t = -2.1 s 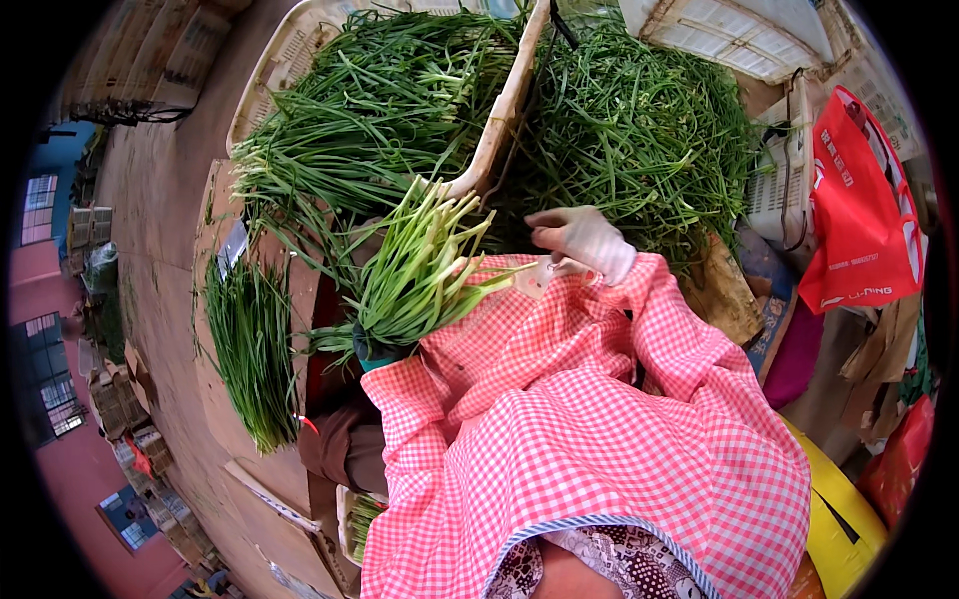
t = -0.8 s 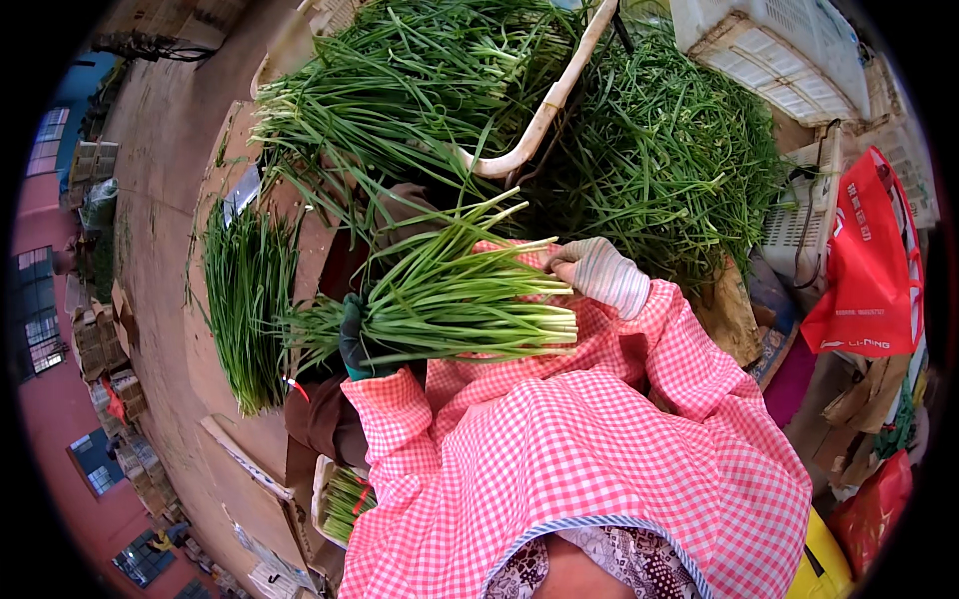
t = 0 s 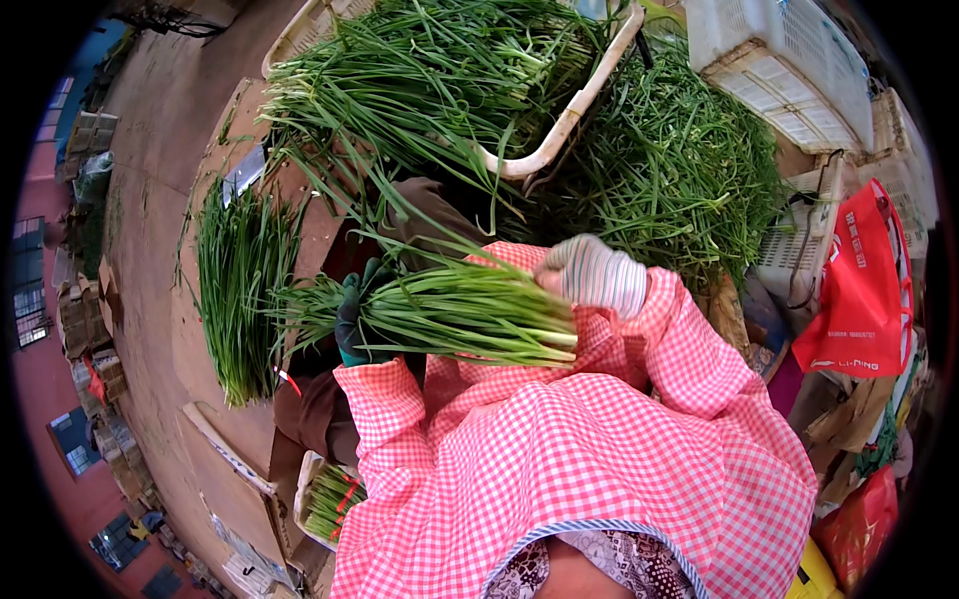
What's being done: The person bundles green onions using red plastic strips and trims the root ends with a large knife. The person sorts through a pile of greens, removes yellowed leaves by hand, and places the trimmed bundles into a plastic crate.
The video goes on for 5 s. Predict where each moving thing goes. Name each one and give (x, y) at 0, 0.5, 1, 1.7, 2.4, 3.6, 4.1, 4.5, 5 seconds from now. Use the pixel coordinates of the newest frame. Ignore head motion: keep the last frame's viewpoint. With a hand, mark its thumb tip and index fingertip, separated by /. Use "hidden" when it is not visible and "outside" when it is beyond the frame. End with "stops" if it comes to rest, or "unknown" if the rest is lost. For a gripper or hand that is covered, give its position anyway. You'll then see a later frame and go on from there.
bunch of green onions: (435, 310) (433, 306) (413, 295) (621, 118) (323, 247) (338, 236) (329, 249) (332, 248) (339, 241)
left hand: (352, 290)/(354, 274) (343, 273)/(348, 259) (330, 253)/(345, 242) (395, 253)/(373, 191) (392, 287)/(398, 278) (425, 292)/(429, 285) (388, 304)/(410, 280) (406, 300)/(423, 283) (408, 300)/(428, 288)
right hand: (539, 275)/(537, 281) (557, 265)/(551, 265) (478, 303)/(459, 233) (575, 128)/(563, 105) (371, 271)/(369, 247) (314, 234)/(316, 225) (395, 240)/(397, 236) (302, 265)/(296, 256) (288, 218)/(292, 212)

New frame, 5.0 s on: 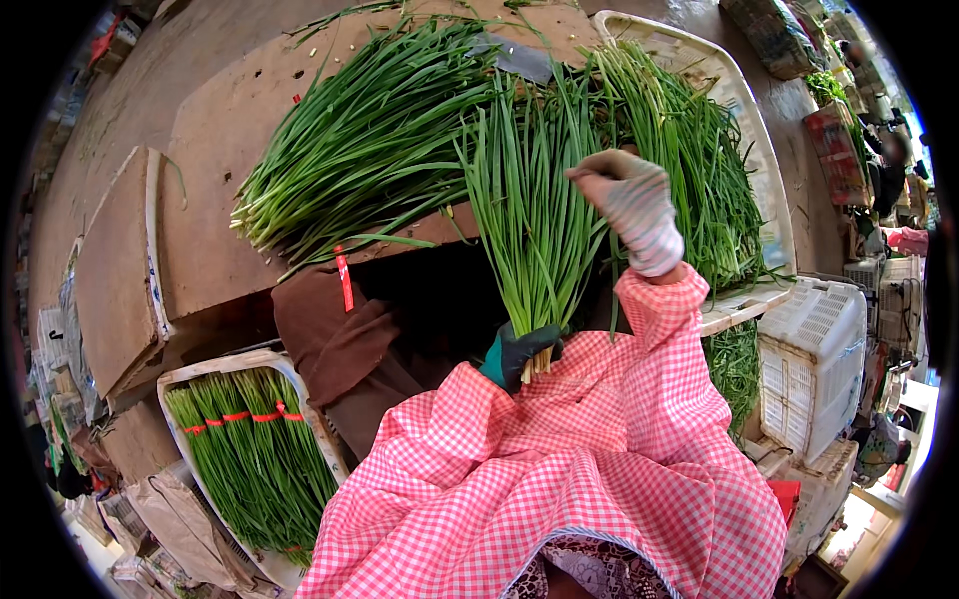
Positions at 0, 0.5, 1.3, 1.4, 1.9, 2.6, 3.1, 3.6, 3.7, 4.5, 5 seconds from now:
bunch of green onions: (532, 217) (526, 226) (534, 216) (530, 213) (533, 219) (537, 213) (546, 217) (541, 219) (539, 224) (540, 228) (541, 234)
left hand: (549, 330)/(560, 330) (545, 333)/(553, 328) (541, 327)/(546, 316) (537, 325)/(545, 315) (509, 296)/(551, 298) (538, 308)/(544, 306) (527, 302)/(557, 302) (538, 314)/(557, 306) (539, 315)/(560, 306) (545, 324)/(563, 309) (551, 326)/(559, 322)
right hand: (578, 175)/(579, 173) (513, 201)/(513, 196) (801, 197)/(792, 185) (772, 212)/(762, 202) (618, 333)/(619, 329) (562, 332)/(566, 336) (806, 317)/(787, 320) (569, 347)/(572, 335) (595, 342)/(597, 338) (577, 351)/(576, 342) (572, 343)/(572, 349)

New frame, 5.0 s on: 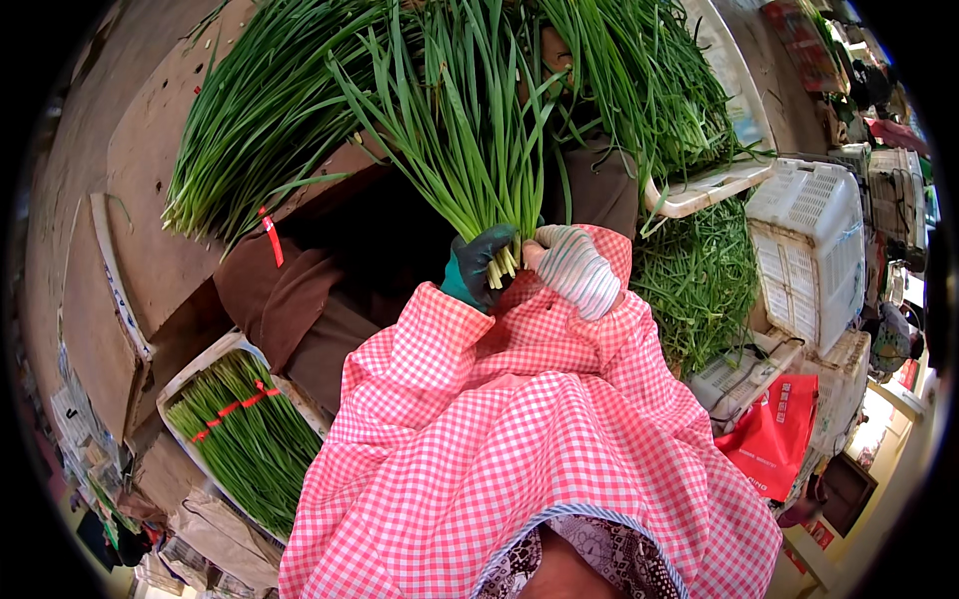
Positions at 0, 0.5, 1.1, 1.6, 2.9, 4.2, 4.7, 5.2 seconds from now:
bunch of green onions: (468, 138) (471, 137) (465, 130) (468, 120) (495, 122) (443, 108) (447, 114) (453, 109)
thin wilted green onion stalk: hidden hidden hidden hidden hidden hidden (502, 67) (640, 80)
left hand: (501, 231)/(510, 226) (490, 233)/(507, 226) (496, 230)/(520, 214) (522, 226)/(523, 204) (518, 243)/(507, 230) (495, 228)/(498, 222) (490, 227)/(497, 229) (489, 227)/(498, 230)
right hand: (528, 246)/(532, 254) (534, 254)/(536, 259) (706, 313)/(698, 313) (514, 245)/(525, 185) (530, 76)/(522, 69) (481, 131)/(487, 129) (533, 66)/(529, 70) (784, 99)/(759, 102)

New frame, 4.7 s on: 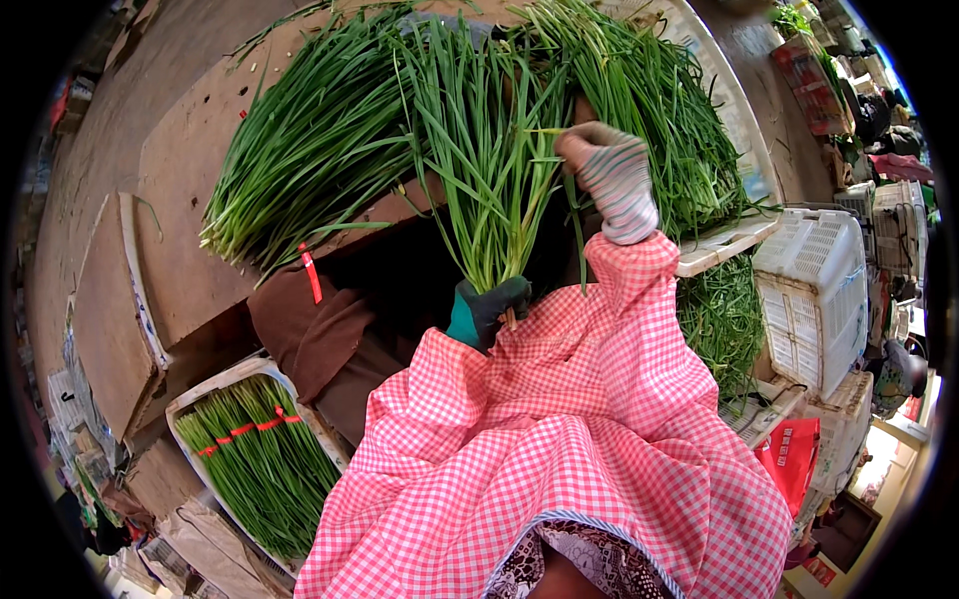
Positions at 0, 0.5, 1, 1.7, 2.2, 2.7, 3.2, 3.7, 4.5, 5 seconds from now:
bunch of green onions: (482, 172) (488, 168) (491, 172) (494, 179) (496, 151) (466, 160) (474, 166) (478, 179) (475, 171) (477, 167)
thin wilted green onion stalk: (539, 135) (661, 153) hidden hidden hidden hidden hidden hidden hidden hidden
left hand: (517, 282)/(522, 284) (515, 282)/(523, 285) (518, 281)/(524, 283) (524, 288)/(538, 288) (536, 279)/(538, 271) (511, 274)/(512, 259) (499, 275)/(514, 270) (492, 276)/(519, 263) (491, 278)/(511, 278) (484, 275)/(506, 273)
right hand: (568, 136)/(563, 138) (788, 168)/(765, 171) (762, 345)/(766, 339) (539, 268)/(543, 267) (504, 260)/(503, 256) (573, 284)/(576, 279) (535, 255)/(539, 246) (532, 228)/(529, 237) (496, 267)/(503, 258) (495, 339)/(497, 332)

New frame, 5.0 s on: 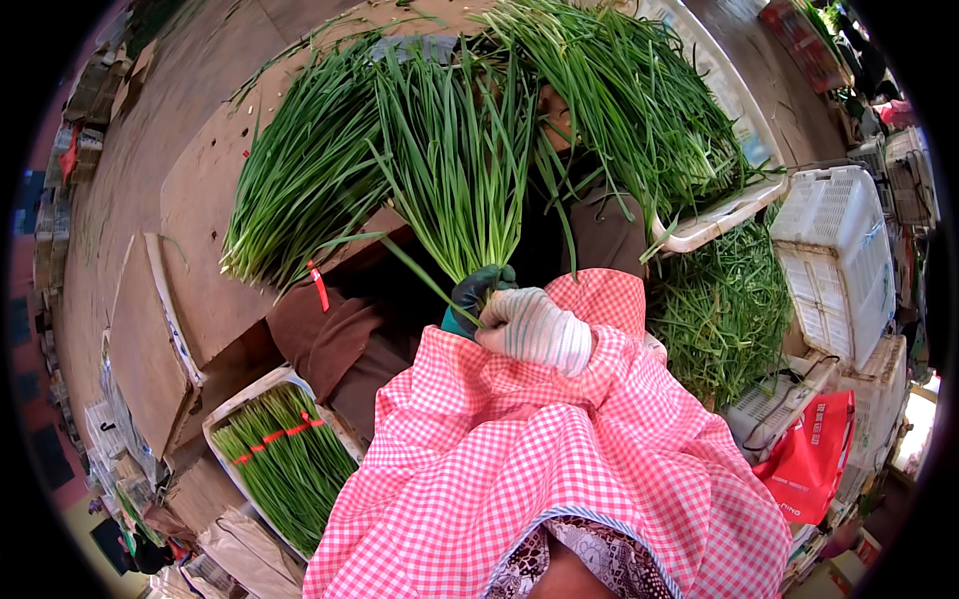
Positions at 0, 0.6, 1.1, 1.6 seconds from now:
right hand: (489, 331)/(491, 324) (542, 298)/(543, 292) (520, 246)/(525, 252) (530, 267)/(533, 269)

